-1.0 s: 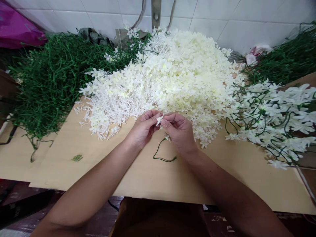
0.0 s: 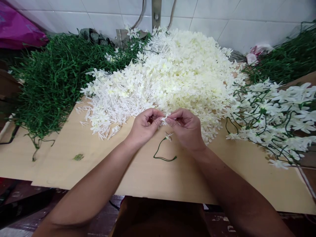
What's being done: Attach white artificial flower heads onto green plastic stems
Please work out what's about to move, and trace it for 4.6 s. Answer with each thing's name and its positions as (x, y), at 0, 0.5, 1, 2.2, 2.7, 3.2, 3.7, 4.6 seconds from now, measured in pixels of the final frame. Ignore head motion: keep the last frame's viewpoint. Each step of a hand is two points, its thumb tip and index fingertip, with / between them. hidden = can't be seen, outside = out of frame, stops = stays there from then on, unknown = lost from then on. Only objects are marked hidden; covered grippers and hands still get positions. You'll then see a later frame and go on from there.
white flower head: (164, 120) (169, 125) (165, 139) (173, 120) (170, 120) (167, 122) (165, 125) (168, 122)
green stem with white flower: (156, 155) (156, 155) (154, 144) (145, 140) (154, 139) (155, 138) (151, 140) (151, 136)
left hand: (168, 119)/(164, 118) (168, 126)/(164, 128) (157, 128)/(157, 130) (162, 115)/(155, 116) (170, 123)/(163, 124) (170, 122)/(161, 123) (167, 125)/(160, 127) (169, 122)/(164, 124)
right hand: (166, 119)/(170, 120) (166, 129)/(172, 124) (165, 143)/(168, 140) (173, 121)/(175, 119) (171, 121)/(173, 120) (163, 125)/(171, 123) (160, 130)/(169, 128) (167, 123)/(172, 122)

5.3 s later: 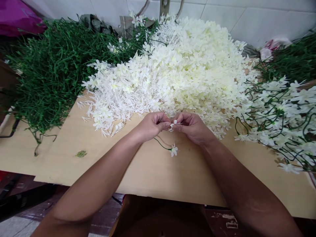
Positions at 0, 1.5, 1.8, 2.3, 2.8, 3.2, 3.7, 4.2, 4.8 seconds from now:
left hand: (171, 124)/(170, 125) (174, 119)/(170, 125) (173, 119)/(171, 125) (177, 119)/(170, 127) (178, 118)/(169, 125) (177, 116)/(164, 126) (177, 118)/(164, 127) (178, 119)/(165, 128) (176, 114)/(166, 126)
right hand: (170, 131)/(178, 126) (174, 120)/(176, 121) (176, 120)/(177, 120) (176, 119)/(180, 122) (175, 121)/(180, 122) (171, 123)/(178, 122) (171, 124)/(177, 123) (169, 128)/(176, 126) (170, 124)/(176, 122)

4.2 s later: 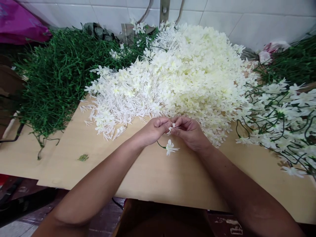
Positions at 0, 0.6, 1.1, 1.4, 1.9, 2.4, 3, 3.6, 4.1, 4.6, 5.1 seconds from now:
white flower head: (172, 128) (173, 124) (172, 121) (173, 121) (176, 124) (174, 126) (176, 124) (177, 124) (177, 126) (175, 124) (175, 128)
green stem with white flower: (159, 143) (162, 143) (160, 141) (159, 142) (159, 144) (161, 145) (161, 146) (159, 146) (159, 147) (158, 146) (158, 149)
right hand: (170, 132)/(177, 129) (171, 128)/(177, 126) (169, 124)/(175, 123) (175, 124)/(175, 121) (175, 126)/(177, 124) (172, 130)/(178, 127) (172, 127)/(178, 124) (175, 126)/(177, 126) (175, 127)/(179, 127) (174, 126)/(177, 127) (174, 130)/(179, 129)

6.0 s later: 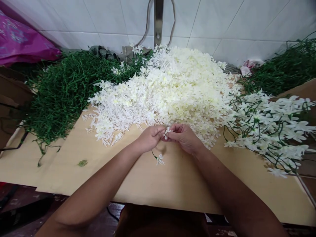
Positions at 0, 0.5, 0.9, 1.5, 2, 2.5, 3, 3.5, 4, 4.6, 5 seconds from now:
white flower head: (167, 132) (178, 128) hidden hidden hidden hidden hidden hidden hidden hidden hidden
green stem with white flower: (153, 152) (159, 141) hidden hidden hidden hidden hidden hidden hidden hidden hidden
white flower head: hidden hidden hidden hidden (152, 117) (157, 119) (162, 124) stops
left hand: (168, 132)/(162, 139) (167, 124)/(164, 135) (170, 131)/(170, 137) (167, 124)/(167, 132) (140, 107)/(144, 113) (155, 117)/(156, 114) (159, 121)/(157, 122) (162, 123)/(160, 125) (161, 123)/(159, 125) (165, 122)/(163, 123) (166, 126)/(162, 126)
right hand: (163, 135)/(170, 134) (180, 126)/(185, 126) unknown

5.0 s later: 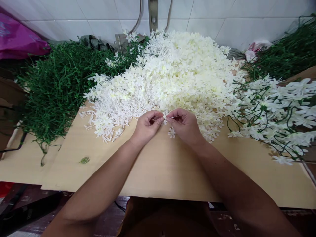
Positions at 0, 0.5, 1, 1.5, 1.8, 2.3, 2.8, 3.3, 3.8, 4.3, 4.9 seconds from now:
white flower head: (165, 118) (164, 119) (164, 117) (167, 121) (167, 118) (166, 122) (169, 120) (155, 128) (156, 128) (155, 128) (179, 112)
green plastic stem: hidden hidden hidden hidden hidden hidden hidden hidden hidden (108, 34) (149, 130)
left hand: (167, 119)/(163, 119) (167, 119)/(164, 122) (164, 118)/(161, 123) (165, 122)/(161, 125) (166, 121)/(161, 124) (165, 122)/(160, 126) (140, 102)/(141, 105) (123, 64)/(122, 64) (120, 69)/(118, 71) (98, 10)/(100, 7) (163, 111)/(157, 113)
right hand: (166, 118)/(168, 118) (162, 121)/(167, 116) (164, 121)/(168, 118) (168, 120)/(169, 123) (171, 115)/(172, 114) (163, 130)/(164, 119) (163, 123)/(168, 123) (158, 128)/(160, 131) (158, 128)/(160, 131) (158, 128)/(160, 130) (178, 113)/(179, 112)

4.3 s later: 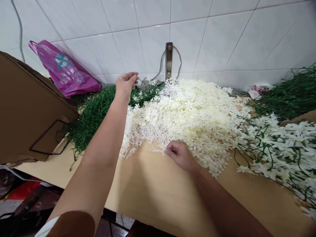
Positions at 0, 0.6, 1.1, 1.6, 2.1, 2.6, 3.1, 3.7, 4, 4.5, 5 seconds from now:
white flower head: (163, 151) (183, 139) (174, 143) (172, 144) (170, 146) (170, 151) (172, 146) (169, 152) (173, 144) (177, 144) (142, 211)
green plastic stem: (140, 86) (158, 152) (159, 159) (160, 160) (161, 159) (160, 162) (160, 159) (159, 163) (160, 158) (169, 147) (143, 185)
left hand: (137, 76)/(138, 74) (171, 137)/(166, 138) (171, 148)/(169, 151) (172, 148)/(168, 152) (171, 147)/(167, 151) (168, 150)/(166, 154) (171, 146)/(167, 154) (168, 154)/(164, 158) (170, 145)/(169, 149) (167, 147)/(166, 149) (163, 173)/(158, 181)
right hand: (166, 151)/(167, 153) (181, 140)/(184, 139) (174, 144)/(177, 145) (170, 145)/(176, 145) (167, 149)/(174, 147) (166, 154)/(174, 153) (168, 150)/(175, 148) (165, 155)/(173, 153) (170, 148)/(178, 146) (175, 144)/(182, 146) (158, 156)/(158, 155)

